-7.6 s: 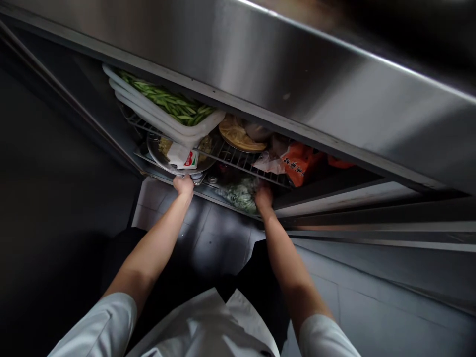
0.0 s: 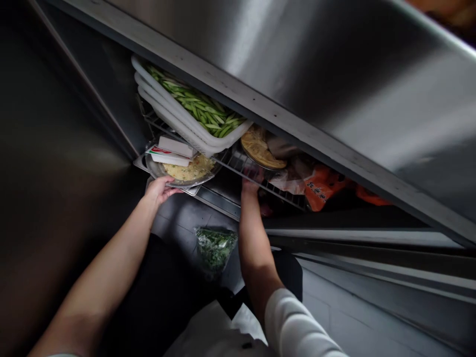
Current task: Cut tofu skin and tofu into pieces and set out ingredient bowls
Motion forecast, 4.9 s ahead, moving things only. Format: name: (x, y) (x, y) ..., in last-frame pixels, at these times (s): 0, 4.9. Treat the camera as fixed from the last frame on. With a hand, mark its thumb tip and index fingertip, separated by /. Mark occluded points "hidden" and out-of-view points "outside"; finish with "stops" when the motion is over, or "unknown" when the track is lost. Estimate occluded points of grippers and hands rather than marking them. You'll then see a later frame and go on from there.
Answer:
white-rimmed lidded plastic box: (247, 167) (331, 337)
left hand: (174, 180)/(174, 175) (208, 190)/(207, 195)
right hand: (257, 162)/(250, 161) (260, 218)/(257, 223)

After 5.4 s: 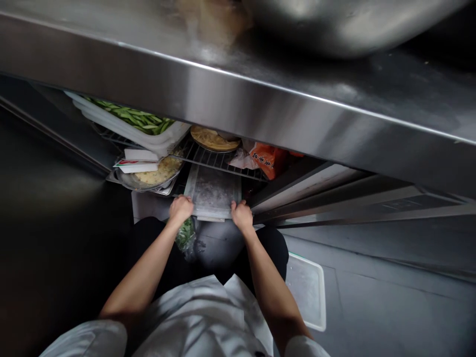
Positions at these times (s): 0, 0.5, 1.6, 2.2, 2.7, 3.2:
translucent plastic box lid: (213, 191) (215, 174) hidden hidden hidden hidden
shallow steel bowl for pale slices: hidden hidden (91, 91) (212, 205) (200, 207) (195, 208)
left hand: (191, 197)/(186, 200) (195, 165)/(194, 167) unknown
right hand: (234, 201)/(239, 205) (232, 185)/(230, 184) unknown

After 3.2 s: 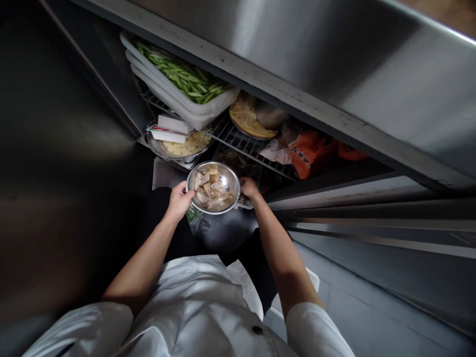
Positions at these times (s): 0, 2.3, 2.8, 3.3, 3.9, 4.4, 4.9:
green-clipped plastic box of soaked food: (232, 167) (232, 167) (232, 167) (232, 167) (232, 167) (233, 180) (231, 177)
shallow steel bowl for pale slices: (213, 187) hidden outside stops

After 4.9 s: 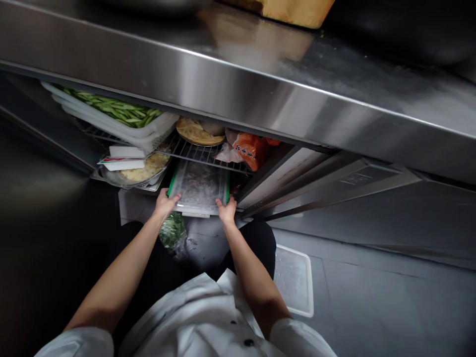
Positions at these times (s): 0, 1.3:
white-rimmed lidded plastic box: (292, 281) (277, 268)
left hand: (180, 195)/(172, 189) (228, 251)/(224, 248)
right hand: (218, 200)/(225, 196) (310, 266)/(315, 273)

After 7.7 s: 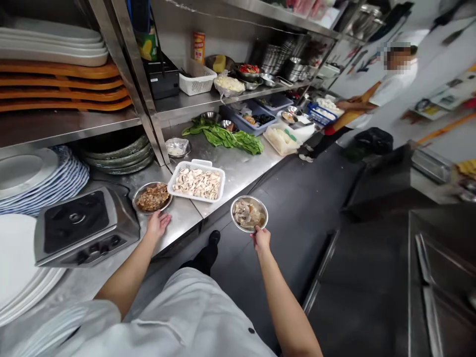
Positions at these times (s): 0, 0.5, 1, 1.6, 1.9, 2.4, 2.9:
shallow steel bowl for pale slices: (249, 213) (266, 135) stops
steel bowl of brown chopped meat: (152, 197) (212, 166) (255, 143) (315, 123) (312, 119) (309, 116) (309, 114)
right hand: (252, 221)/(255, 226) (250, 180)/(252, 181) (295, 151)/(291, 150) (325, 128)/(321, 123) (321, 121)/(318, 121) (312, 116)/(310, 117) (298, 107)/(294, 106)

